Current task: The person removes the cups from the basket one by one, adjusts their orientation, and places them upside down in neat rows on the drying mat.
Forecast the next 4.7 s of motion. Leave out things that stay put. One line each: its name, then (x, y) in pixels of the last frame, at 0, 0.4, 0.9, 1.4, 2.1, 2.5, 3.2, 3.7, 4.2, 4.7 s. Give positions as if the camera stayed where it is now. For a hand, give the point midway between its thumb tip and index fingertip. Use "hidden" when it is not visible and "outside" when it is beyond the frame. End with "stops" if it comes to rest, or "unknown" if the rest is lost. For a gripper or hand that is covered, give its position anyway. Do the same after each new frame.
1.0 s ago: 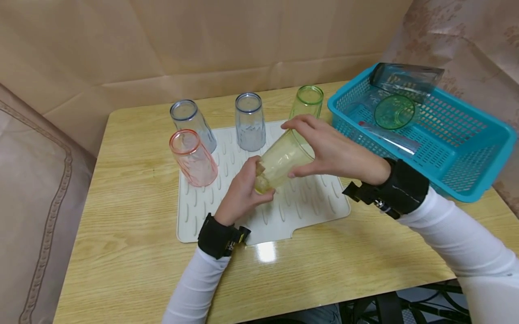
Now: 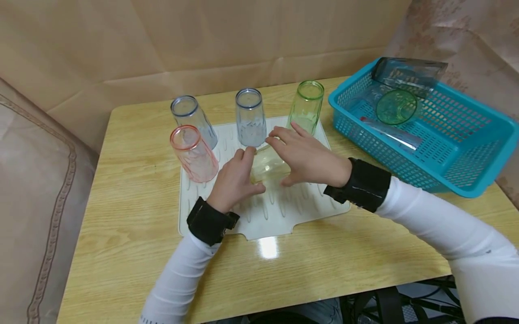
yellow translucent cup: (271, 162) (266, 164) (266, 164) (266, 165) (266, 157) (267, 150) (256, 141) (250, 144) (251, 146) (254, 147)
left hand: (259, 171) (258, 169) (259, 169) (259, 168) (244, 173) (240, 188) (234, 195) (231, 199) stops
right hand: (276, 164) (273, 165) (269, 167) (269, 167) (271, 161) (272, 154) (255, 142) (248, 141) (249, 143) (251, 144)

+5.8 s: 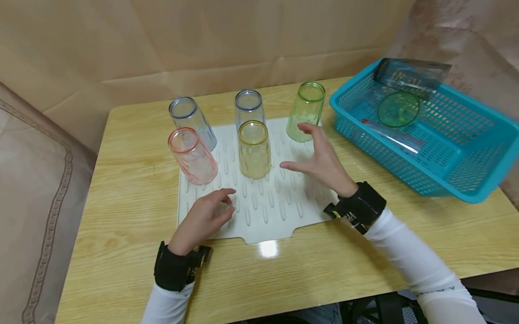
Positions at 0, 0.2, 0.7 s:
right hand: (291, 144) (303, 142) (348, 121)

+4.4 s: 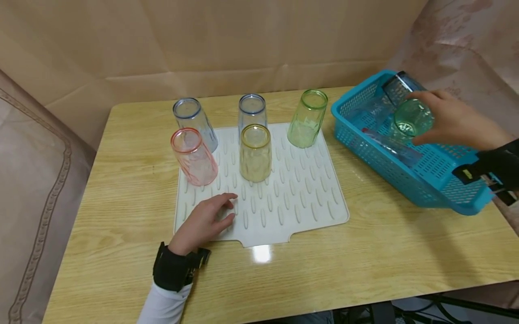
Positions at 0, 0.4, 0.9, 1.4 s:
green translucent cup: (410, 121) (412, 120) (409, 116) (401, 112)
dark gray translucent cup: (407, 94) (415, 115) (427, 145) (427, 145)
right hand: (411, 118) (416, 116) (410, 113) (404, 109)

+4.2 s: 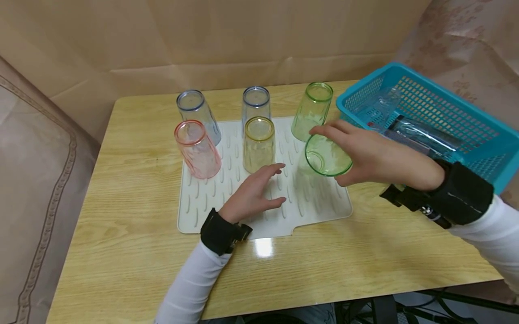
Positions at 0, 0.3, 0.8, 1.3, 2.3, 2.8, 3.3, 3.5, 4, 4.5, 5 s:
green translucent cup: (324, 157) (319, 163) (309, 172) (304, 175) (301, 179) (300, 182) (299, 182) (299, 182) (299, 182) (300, 181) (306, 170)
right hand: (322, 159) (317, 167) (310, 172) (306, 176) (312, 180) (309, 183) (302, 183) (301, 184) (297, 185) (299, 182) (309, 173)

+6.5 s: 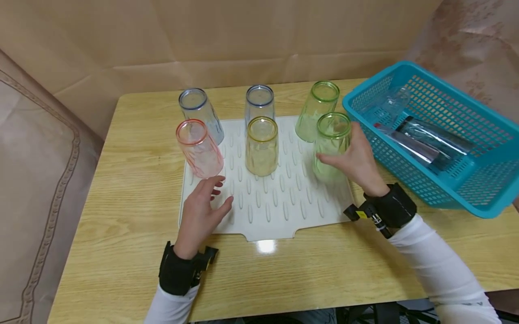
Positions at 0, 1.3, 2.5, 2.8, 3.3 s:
right hand: (330, 141) (325, 136) (328, 137) (339, 138) (353, 139)

